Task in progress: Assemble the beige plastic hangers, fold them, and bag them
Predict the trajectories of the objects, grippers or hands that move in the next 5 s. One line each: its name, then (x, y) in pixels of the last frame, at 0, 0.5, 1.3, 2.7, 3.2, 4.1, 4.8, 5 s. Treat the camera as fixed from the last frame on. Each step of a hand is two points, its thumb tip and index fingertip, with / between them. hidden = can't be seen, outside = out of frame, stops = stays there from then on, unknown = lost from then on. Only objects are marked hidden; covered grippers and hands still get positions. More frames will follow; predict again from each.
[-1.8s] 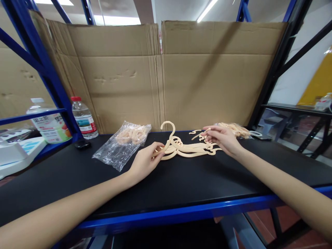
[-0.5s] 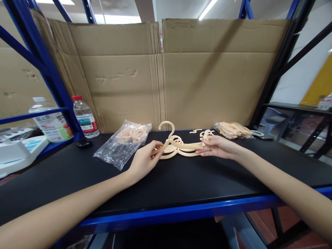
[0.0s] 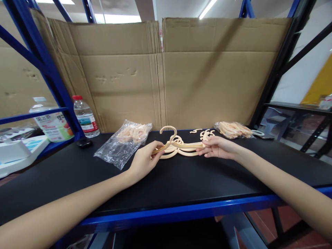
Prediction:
beige plastic hanger: (170, 143) (170, 143) (168, 142) (175, 154) stops
small beige hanger end piece: (205, 138) (205, 138) (206, 134) (219, 167) (222, 167) hidden hidden hidden
left hand: (163, 152)/(163, 149) (163, 152)/(163, 149) (163, 152)/(163, 150) (165, 163)/(166, 159) (165, 164)/(165, 160) (165, 162)/(166, 159) (163, 161)/(166, 158) (163, 161)/(167, 153)
right hand: (202, 144)/(201, 146) (200, 143)/(204, 145) (199, 143)/(203, 142) (215, 145)/(219, 149) (209, 171)/(210, 167) (208, 161)/(210, 158) (204, 157)/(199, 148) (201, 162)/(196, 143)

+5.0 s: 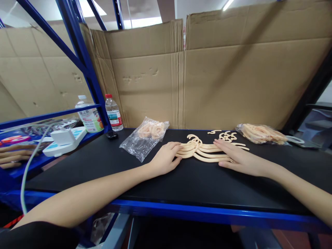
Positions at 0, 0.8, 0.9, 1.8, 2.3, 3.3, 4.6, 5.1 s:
beige plastic hanger: (194, 154) (193, 147) (193, 146) (193, 145) (194, 145) (198, 143) stops
beige plastic hanger: (196, 150) (194, 145) (194, 144) (195, 143) (196, 142) (200, 141) stops
bunch of beige plastic hangers: (198, 145) (195, 140) (195, 140) (196, 139) (197, 139) (200, 137) stops
left hand: (181, 158)/(184, 150) (180, 151)/(180, 142) (181, 150)/(180, 141) (179, 150)/(175, 139) (175, 148)/(175, 140) (173, 145)/(176, 142) (179, 147)/(182, 139) (178, 147)/(180, 138)
right hand: (221, 163)/(215, 144) (210, 158)/(206, 142) (209, 156)/(206, 141) (210, 151)/(208, 139) (214, 148)/(210, 139) (235, 132)/(230, 133) (238, 137)/(231, 137) (241, 138)/(239, 139)

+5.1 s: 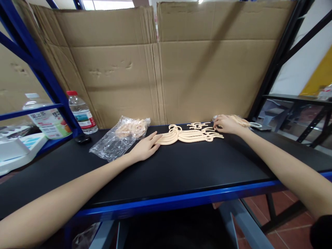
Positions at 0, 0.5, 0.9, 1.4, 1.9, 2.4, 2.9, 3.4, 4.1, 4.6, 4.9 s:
beige plastic hanger: (178, 138) (178, 138) (178, 138) (178, 139) (184, 137) (189, 135) (193, 131) (192, 133) stops
small beige hanger end piece: (215, 124) (204, 120) (165, 144) (155, 140) (149, 134) stops
left hand: (160, 144)/(162, 135) (172, 153)/(174, 148) (172, 150)/(168, 150) (165, 145)/(163, 146) (161, 139)/(158, 140) (162, 140)/(159, 141) (161, 143)/(157, 142) (162, 145)/(158, 144) (161, 146)/(156, 144) stops
right hand: (216, 128)/(215, 130) (206, 122)/(205, 121) (175, 153)/(169, 153) (185, 142)/(188, 144) (191, 143)/(187, 138) (190, 137)/(189, 138) (193, 132)/(190, 133) (192, 134)/(187, 134) stops

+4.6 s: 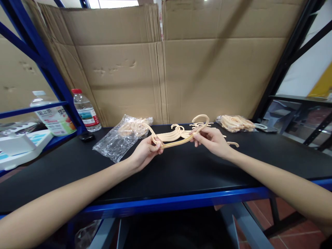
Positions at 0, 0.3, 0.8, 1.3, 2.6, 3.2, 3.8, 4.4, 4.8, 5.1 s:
beige plastic hanger: (193, 134) (194, 134) (194, 134) (195, 134) (198, 133) (187, 151) (183, 141) stops
small beige hanger end piece: hidden hidden hidden hidden (240, 148) hidden hidden (217, 143) stops
small beige hanger end piece: (154, 136) (153, 135) (153, 135) (153, 136) (155, 148) (144, 155) (145, 150) stops
left hand: (163, 147)/(158, 145) (163, 146)/(157, 144) (163, 146)/(158, 144) (162, 146)/(158, 144) (181, 168)/(175, 173) (178, 173)/(185, 159) (176, 161)/(179, 147) (176, 167)/(183, 154) (177, 170)/(185, 159) (178, 170)/(186, 159)
right hand: (194, 135)/(189, 135) (195, 136)/(190, 136) (194, 136)/(190, 135) (195, 135)/(191, 135) (194, 133)/(194, 129) (193, 139)/(187, 135) (189, 135)/(184, 129) (204, 120)/(201, 118) (202, 123)/(200, 123) (203, 122)/(200, 122)

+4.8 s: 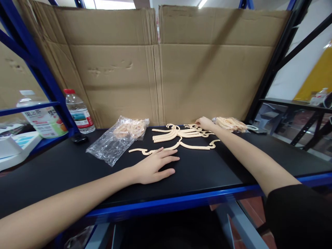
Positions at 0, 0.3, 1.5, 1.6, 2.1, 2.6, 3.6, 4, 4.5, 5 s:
beige plastic hanger: (176, 134) (176, 134) (176, 134) (177, 134) (186, 124) (190, 130) (190, 133) stops
small beige hanger end piece: (199, 124) (199, 123) (151, 139) (150, 139) (140, 140) (145, 139) (145, 140) (144, 140) stops
left hand: (174, 171)/(182, 160) (174, 171)/(182, 160) (159, 141)/(160, 147) (158, 140)/(158, 145) (157, 143)/(155, 137) (157, 143)/(152, 144) (156, 145)/(151, 145) (156, 145)/(150, 145) (156, 148)/(149, 145) (152, 150)/(147, 144)
right hand: (198, 125)/(195, 125) (199, 123)/(196, 124) (187, 133)/(184, 133) (188, 135)/(187, 136) (195, 131)/(196, 130) (197, 138)/(192, 136) (197, 140)/(190, 136) (197, 139)/(190, 137) (198, 138)/(191, 136) (196, 141)/(189, 141)

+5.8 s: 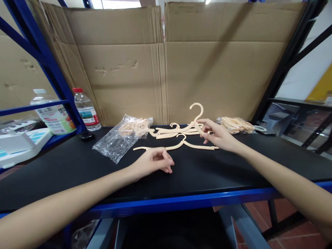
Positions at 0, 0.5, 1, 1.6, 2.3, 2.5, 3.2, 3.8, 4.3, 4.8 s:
beige plastic hanger: (194, 124) (185, 146) (185, 143) (184, 141) (184, 142) (184, 142) (184, 141) (184, 141) hidden hidden
small beige hanger end piece: (144, 148) (144, 148) (148, 140) (147, 140) stops
small beige hanger end piece: (151, 131) (135, 162) (145, 144) (144, 143) (141, 145) stops
small beige hanger end piece: hidden hidden hidden hidden hidden hidden (204, 125) (201, 124) (178, 142) (160, 139)
left hand: (174, 163)/(166, 165) (169, 165)/(175, 160) (169, 161)/(172, 149) (167, 156)/(168, 145) (161, 146)/(167, 146) (161, 148)/(168, 146) (163, 151)/(168, 146) (163, 151)/(168, 147) (175, 152)/(176, 148) (166, 142)/(165, 142)
right hand: (201, 134)/(194, 123) (195, 152)/(191, 147) (202, 143)/(197, 144) (199, 142)/(196, 142) (199, 142)/(196, 142) (199, 142)/(196, 142) (207, 124)/(203, 125) (203, 125)/(200, 126) (176, 145)/(178, 143) (177, 139)/(181, 136)

